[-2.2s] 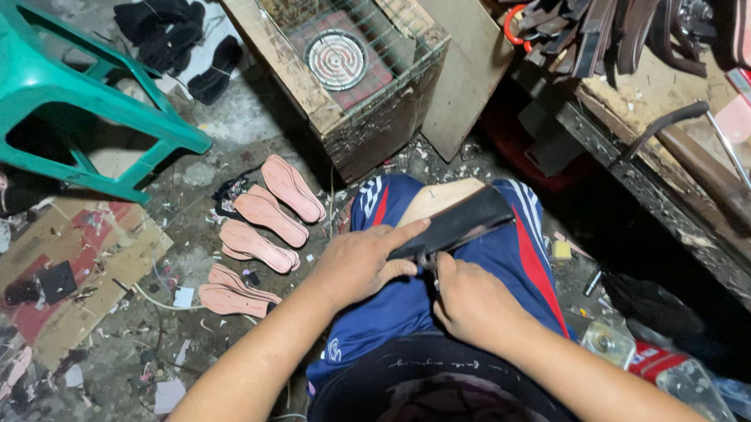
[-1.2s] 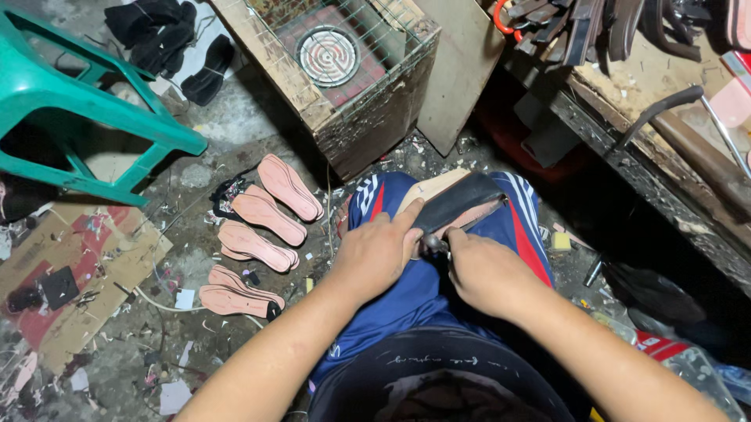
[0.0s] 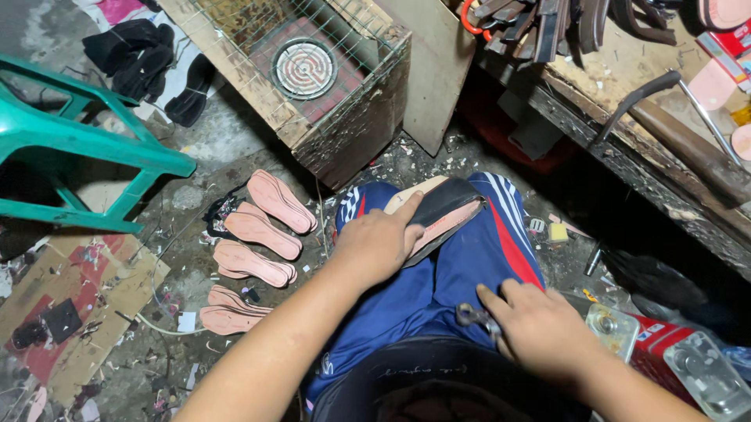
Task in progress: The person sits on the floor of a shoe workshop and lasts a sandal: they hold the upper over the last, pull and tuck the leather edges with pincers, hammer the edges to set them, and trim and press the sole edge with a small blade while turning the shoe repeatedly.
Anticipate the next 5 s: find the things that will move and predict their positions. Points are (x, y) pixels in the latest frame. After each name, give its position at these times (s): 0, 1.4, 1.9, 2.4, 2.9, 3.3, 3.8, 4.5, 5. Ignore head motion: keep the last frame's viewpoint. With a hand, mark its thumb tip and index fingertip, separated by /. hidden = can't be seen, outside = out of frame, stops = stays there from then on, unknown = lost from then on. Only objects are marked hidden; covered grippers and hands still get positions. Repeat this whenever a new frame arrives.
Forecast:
black shoe upper on wooden last with pink insole: (434, 213) (427, 235) (426, 231) (427, 232) (418, 228) (426, 224) (434, 216) (427, 213) (420, 216)
metal pincers with grey handles: (488, 325) (489, 338) (489, 338) (489, 338) (489, 338) (489, 338) (489, 338) (489, 338) (475, 309)
cobbler's hammer with wooden handle and curved head: (667, 131) (555, 248) (455, 247) (428, 249) (464, 217) (424, 248) (670, 140) (677, 147) (677, 147)
left hand: (420, 229)/(414, 194) (392, 259)/(389, 248) (390, 264)/(385, 246) (392, 265)/(380, 253) (382, 257)/(369, 222) (385, 264)/(372, 226) (417, 231)/(402, 203) (377, 241)/(368, 211) (371, 251)/(372, 218)
right hand: (504, 332)/(481, 287) (528, 251)/(521, 241) (441, 264)/(452, 250) (432, 281)/(450, 262) (470, 256)/(471, 222) (437, 285)/(426, 231) (660, 167)/(678, 127) (491, 209)/(497, 165) (467, 315)/(477, 297)

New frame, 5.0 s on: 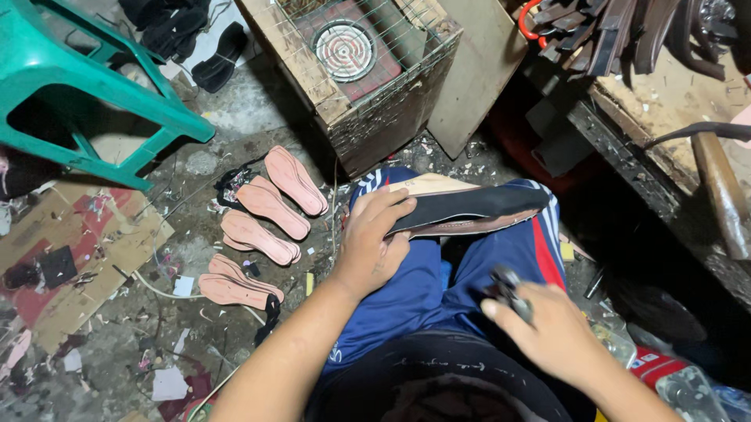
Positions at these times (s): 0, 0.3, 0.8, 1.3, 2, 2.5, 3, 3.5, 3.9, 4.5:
black shoe upper on wooden last with pink insole: (460, 206) (458, 210) (458, 214) (453, 206) (463, 202) (466, 205) (469, 200) (472, 196) (475, 196) (479, 193)
metal pincers with grey handles: (515, 300) (439, 263) (433, 267) (426, 256) (473, 245) (468, 253) (488, 241) (488, 241) (508, 236) (525, 229)
left hand: (404, 234)/(412, 201) (407, 244)/(417, 213) (404, 253)/(417, 221) (403, 250)/(408, 207) (423, 237)/(433, 196) (426, 245)/(432, 202) (447, 232)/(449, 185) (457, 223)/(453, 176) (462, 227)/(456, 178) (475, 216)/(470, 171)
right hand: (487, 312)/(496, 296) (431, 281)/(437, 250) (431, 283)/(439, 258) (431, 274)/(441, 263) (487, 261)/(488, 236) (469, 272)/(486, 266) (487, 258)/(500, 246) (495, 264)/(502, 250) (511, 259)/(519, 247) (529, 253)/(533, 231)

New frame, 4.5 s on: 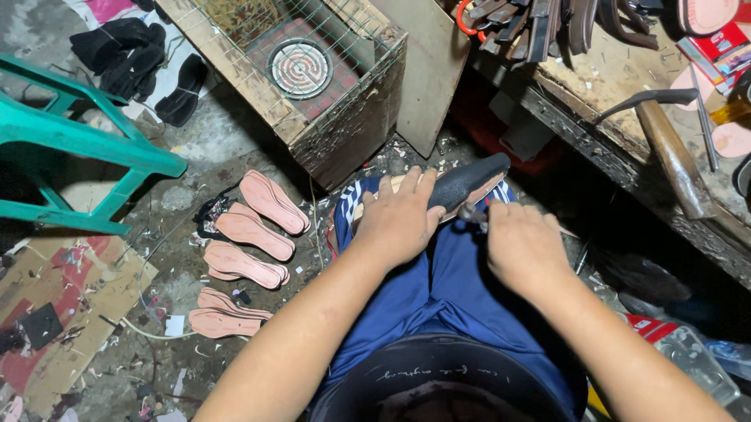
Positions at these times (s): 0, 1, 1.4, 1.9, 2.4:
black shoe upper on wooden last with pink insole: (441, 190) (446, 190) (447, 195) (442, 204) (444, 207)
metal pincers with grey handles: (480, 220) (485, 237) (485, 251) (490, 242) (482, 242)
left hand: (440, 214)/(429, 170) (452, 205)/(446, 165) (449, 216)/(441, 174) (443, 227)/(437, 186) (446, 227)/(438, 188)
right hand: (499, 241)/(500, 219) (483, 262)/(490, 251) (489, 259)/(464, 252) (489, 259)/(489, 234) (488, 266)/(485, 226)

